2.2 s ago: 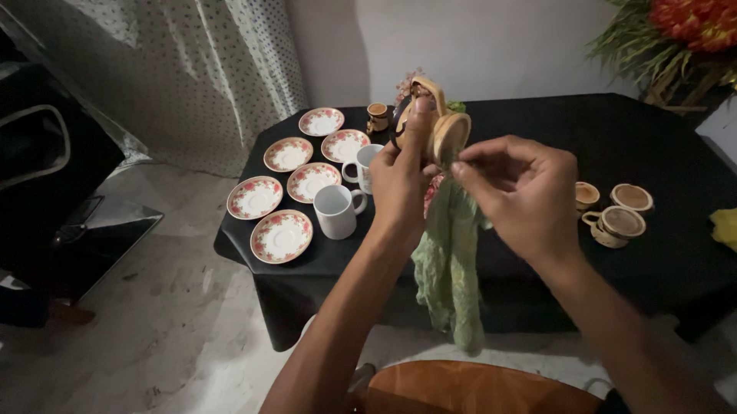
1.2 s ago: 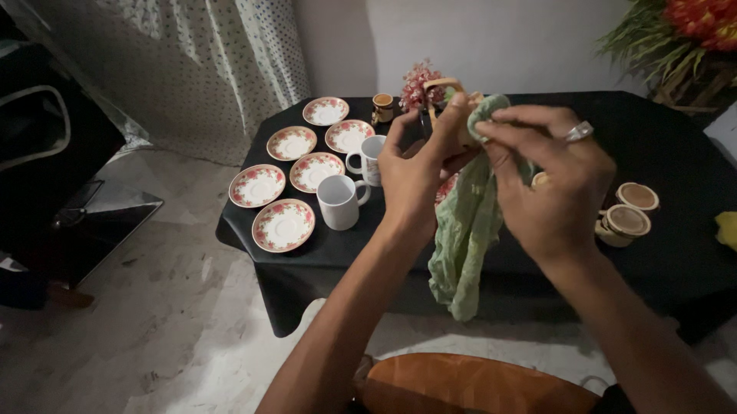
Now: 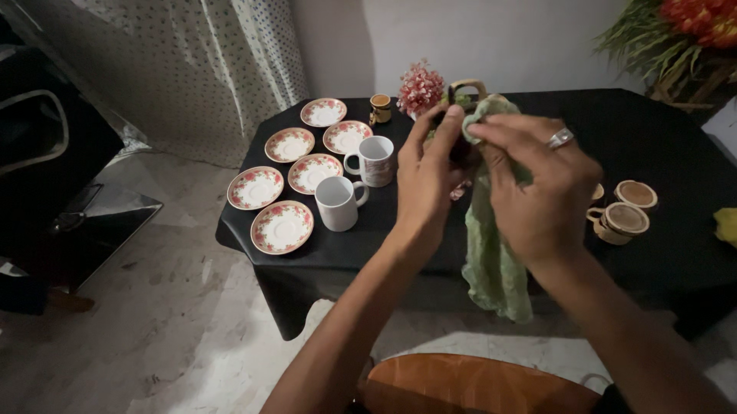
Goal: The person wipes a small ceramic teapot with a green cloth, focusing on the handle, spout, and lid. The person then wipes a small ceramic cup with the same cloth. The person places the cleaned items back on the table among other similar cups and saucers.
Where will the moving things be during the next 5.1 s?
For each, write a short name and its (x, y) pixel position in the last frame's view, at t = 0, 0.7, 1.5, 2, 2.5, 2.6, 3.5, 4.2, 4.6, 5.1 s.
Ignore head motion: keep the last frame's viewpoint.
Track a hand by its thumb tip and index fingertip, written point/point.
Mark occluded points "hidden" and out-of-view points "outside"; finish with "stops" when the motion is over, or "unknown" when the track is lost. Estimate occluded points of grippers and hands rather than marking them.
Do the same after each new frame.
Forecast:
tan and dark brown ceramic cup: (461, 121) (456, 112) (472, 109) (462, 104) (483, 120) (483, 115) (466, 112) (449, 105) (465, 116) (446, 126)
light green cloth: (491, 230) (467, 232) (479, 234) (467, 234) (492, 217) (490, 217) (480, 223) (470, 231) (488, 231) (480, 241)
left hand: (453, 113)/(461, 105) (422, 96)/(449, 102) (455, 108)/(452, 122) (431, 99)/(443, 125) (465, 120)/(467, 140) (465, 118)/(467, 136) (455, 117)/(462, 112) (420, 104)/(463, 129) (433, 107)/(471, 141) (419, 98)/(472, 135)
right hand: (479, 136)/(480, 128) (474, 147)/(466, 141) (471, 143)/(476, 133) (475, 143)/(477, 132) (524, 113)/(526, 102) (511, 113)/(515, 113) (517, 109)/(524, 105) (497, 126)/(495, 117) (494, 124)/(497, 114) (489, 140)/(496, 124)

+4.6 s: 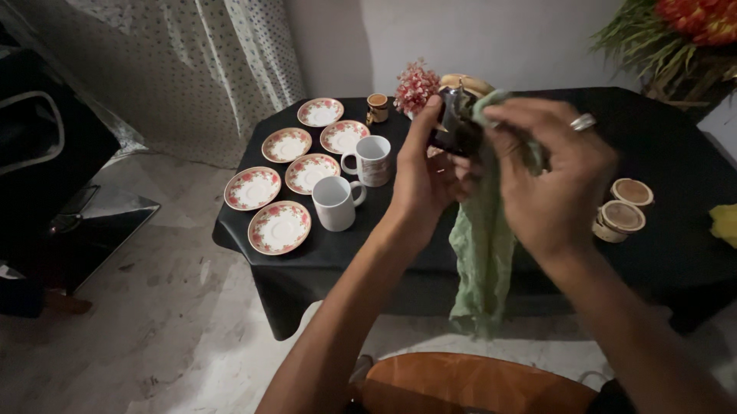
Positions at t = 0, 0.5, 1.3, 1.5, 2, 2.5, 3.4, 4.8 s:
tan and dark brown ceramic cup: (461, 115) (439, 126) (467, 122) (465, 119) (455, 107) (451, 119) (434, 130) (577, 209)
light green cloth: (484, 230) (476, 240) (478, 255) (469, 265) (448, 249) (471, 237) (444, 268) (409, 277)
left hand: (429, 106)/(467, 140) (414, 96)/(468, 134) (463, 114)/(474, 153) (460, 110)/(481, 144) (428, 111)/(456, 131) (419, 94)/(462, 150) (438, 126)/(441, 129) (427, 178)/(410, 183)
right hand: (489, 123)/(493, 113) (485, 139)/(491, 123) (478, 151)/(483, 144) (471, 165)/(467, 150) (451, 167)/(452, 130) (480, 150)/(470, 144) (468, 163)/(472, 123) (550, 221)/(590, 190)

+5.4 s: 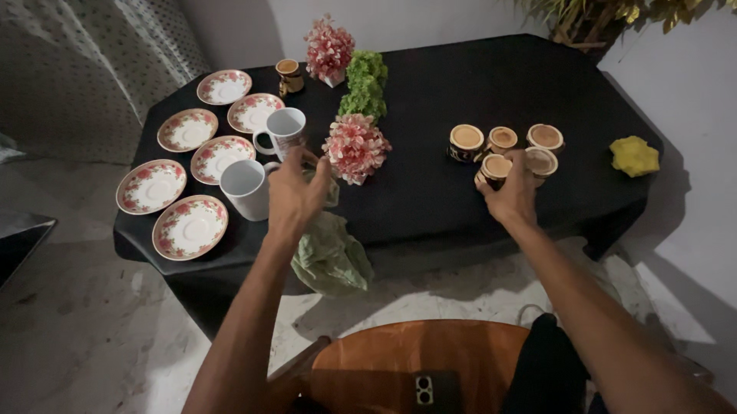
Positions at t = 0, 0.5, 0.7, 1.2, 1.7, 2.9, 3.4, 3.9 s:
tan and dark brown ceramic cup: (289, 76) (289, 76) (289, 76) (289, 76) (289, 76) (289, 76) (289, 76) (220, 55)
light green cloth: (329, 251) (329, 253) (332, 253) (333, 265) (363, 246) (406, 202) (432, 172) (389, 163)
left hand: (326, 159)/(312, 161) (323, 161)/(311, 164) (327, 162)/(316, 165) (333, 160)/(324, 161) (376, 162)/(377, 152) (294, 113)/(286, 90) (287, 101)/(280, 70) (260, 90)/(232, 38)
right hand: (480, 187)/(507, 159) (471, 190)/(508, 150) (465, 184)/(498, 140) (427, 177)/(448, 145) (373, 206)/(360, 176) (379, 73)/(388, 72) (352, 24)/(361, 26) (309, 6)/outside

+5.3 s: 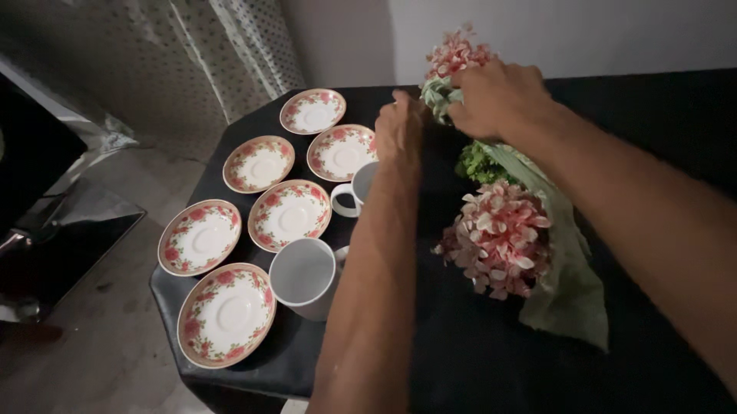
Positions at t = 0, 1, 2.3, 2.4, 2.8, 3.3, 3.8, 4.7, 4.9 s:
tan and dark brown ceramic cup: hidden hidden (413, 167) (398, 170) (378, 135) (322, 157) (347, 96) (366, 106) (368, 112)
light green cloth: (557, 236) (566, 207) (459, 216) (459, 217) (447, 212) (421, 210) (440, 179) (432, 207) (426, 199)
left hand: (414, 100)/(401, 92) (450, 97)/(443, 52) (391, 175)/(410, 172) (375, 171)/(401, 166) (364, 135)/(381, 136) (312, 145)/(324, 146) (340, 85)/(364, 89) (374, 96)/(397, 92) (378, 104)/(407, 107)
right hand: (457, 109)/(460, 77) (500, 70)/(513, 60) (474, 158)/(465, 136) (472, 160)/(462, 140) (477, 140)/(451, 138) (438, 139)/(425, 135) (463, 106)/(442, 94) (444, 122)/(430, 124) (449, 125)/(440, 117)

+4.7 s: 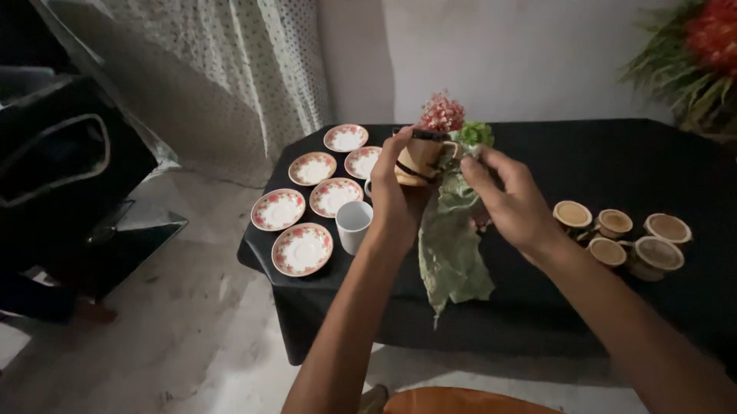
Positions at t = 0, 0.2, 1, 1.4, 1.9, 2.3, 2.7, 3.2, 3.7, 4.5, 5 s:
tan and dark brown ceramic cup: (419, 158) (421, 162) (433, 166) (416, 158) (427, 143) (424, 140) (434, 139) stops
light green cloth: (451, 236) (446, 228) (468, 196) (451, 211) (475, 185) (509, 151) (501, 231) (487, 229) (480, 242) (499, 230) (473, 237)
left hand: (403, 132)/(423, 129) (405, 139)/(431, 142) (427, 146)/(429, 141) (410, 136)/(421, 130) (415, 111)/(427, 117) (417, 107)/(427, 121) (430, 110)/(431, 121) (433, 117)/(434, 126) (436, 120)/(435, 124) (429, 112)/(430, 123) (432, 118)/(429, 123)
right hand: (466, 159)/(452, 159) (472, 161)/(462, 153) (498, 139)/(498, 125) (455, 169)/(458, 152) (505, 129)/(491, 119) (494, 134)/(508, 121) (506, 118)/(495, 111) (486, 141)/(485, 123) (473, 149)/(469, 148) (495, 135)/(499, 123) (479, 161)/(489, 141)

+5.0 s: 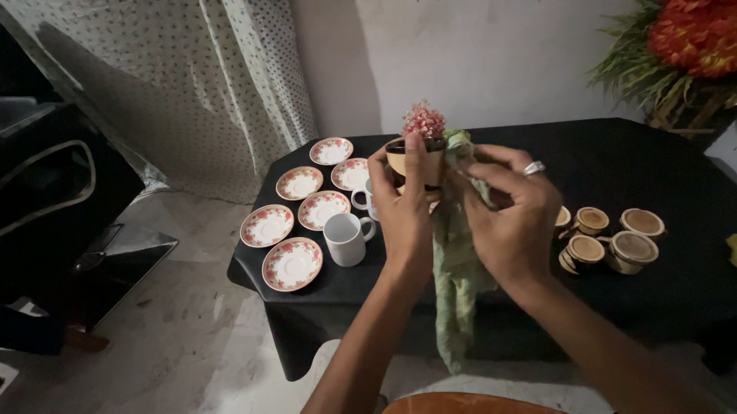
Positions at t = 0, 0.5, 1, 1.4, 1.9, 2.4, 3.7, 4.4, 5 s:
tan and dark brown ceramic cup: (417, 164) (409, 165) (404, 162) (398, 153) (428, 151) (426, 156) (424, 171) (436, 178) (435, 174)
light green cloth: (458, 251) (456, 238) (446, 259) (458, 244) (467, 242) (456, 258) (468, 258) (476, 270) (475, 250)
left hand: (411, 143)/(411, 145) (393, 140)/(409, 145) (376, 141)/(402, 145) (417, 139)/(408, 140) (451, 155)/(428, 137) (417, 154)/(433, 148) (388, 147)/(431, 150) (419, 155)/(440, 168) (402, 151)/(447, 161)
right hand: (459, 179)/(466, 160) (474, 151)/(467, 147) (446, 185)/(440, 181) (478, 157)/(462, 147) (485, 148)/(479, 117) (452, 177)/(449, 161) (461, 171)/(465, 159) (458, 173)/(454, 156) (477, 156)/(480, 142)

